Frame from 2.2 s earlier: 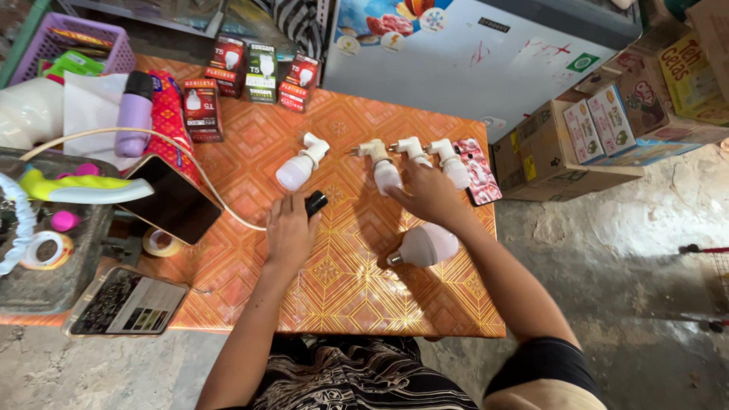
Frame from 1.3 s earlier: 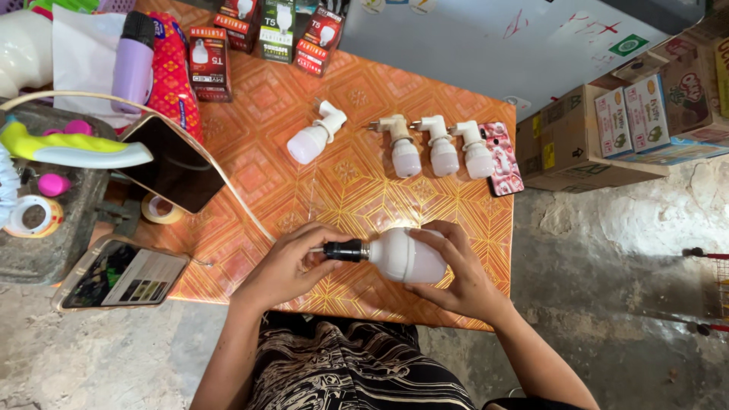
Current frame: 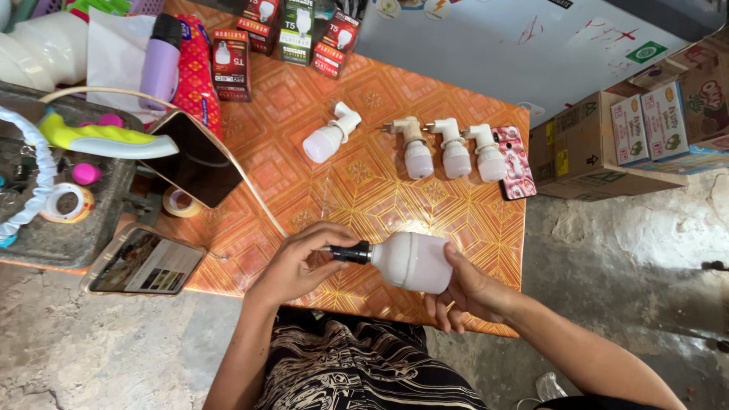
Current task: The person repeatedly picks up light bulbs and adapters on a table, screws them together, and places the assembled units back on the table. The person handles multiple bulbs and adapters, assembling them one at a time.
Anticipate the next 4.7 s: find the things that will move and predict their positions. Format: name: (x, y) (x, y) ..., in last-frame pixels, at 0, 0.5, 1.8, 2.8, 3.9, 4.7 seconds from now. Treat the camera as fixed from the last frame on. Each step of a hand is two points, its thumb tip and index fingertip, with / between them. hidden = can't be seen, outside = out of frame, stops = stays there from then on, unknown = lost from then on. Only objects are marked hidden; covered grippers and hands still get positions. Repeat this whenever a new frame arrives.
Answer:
right hand: (442, 248)/(414, 290) (413, 297)/(424, 235) (428, 251)/(410, 238) (415, 278)/(412, 230) (419, 269)/(418, 228) (416, 263)/(412, 230)

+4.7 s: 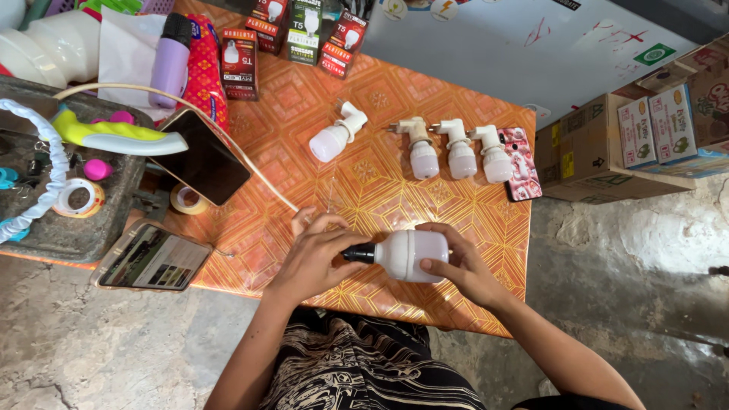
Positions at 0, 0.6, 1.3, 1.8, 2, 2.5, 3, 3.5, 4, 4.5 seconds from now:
large white light bulb: (412, 255) (410, 266) (428, 197) stops
black lamp socket with white cord: (359, 253) (367, 242) (381, 192) stops
small white light bulb: (497, 166) (497, 166) (497, 157) (426, 233) (394, 259) (387, 254) (393, 244) (391, 244) (376, 249) (333, 259)
white plug-in bulb adapter: (486, 137) (486, 137) (494, 137) (410, 194) (375, 224) (365, 222) (360, 220) (358, 221) (344, 228) (308, 218)
left hand: (364, 270)/(368, 239) (346, 248)/(350, 232) (343, 248)/(349, 233) (366, 214)/(376, 187) (368, 205)/(382, 183) (357, 205)/(367, 190) (351, 203)/(355, 190) (349, 206)/(353, 191) (339, 204)/(337, 196) (308, 208)/(295, 192)
right hand: (422, 264)/(417, 231) (435, 261)/(433, 234) (489, 161)/(512, 144) (443, 228)/(427, 207) (412, 243)/(379, 242) (391, 256)/(384, 233) (383, 266)/(391, 245) (388, 264)/(395, 238) (366, 274)/(364, 272) (319, 273)/(317, 255)

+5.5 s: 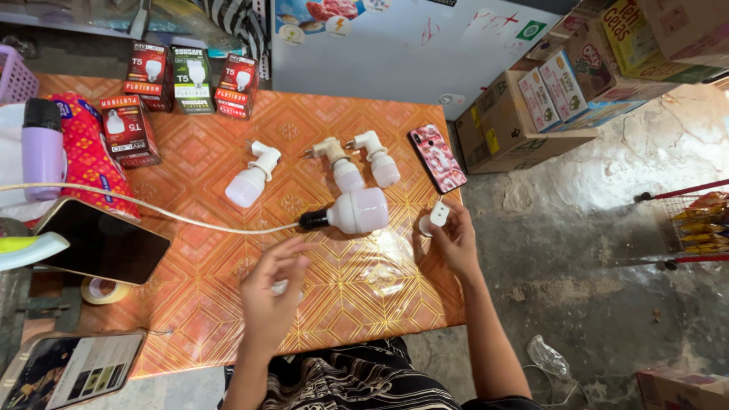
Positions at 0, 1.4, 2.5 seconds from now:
white plug-in bulb adapter: (435, 219) (409, 223) (409, 223)
small white light bulb: (384, 170) (319, 288) (304, 275)
white plug-in bulb adapter: (368, 143) (301, 252) (279, 252)
left hand: (305, 260)/(299, 238) (273, 248)/(287, 221) (257, 246)/(256, 233)
right hand: (430, 225)/(441, 201) (327, 267)/(297, 273) (289, 302)/(292, 271)

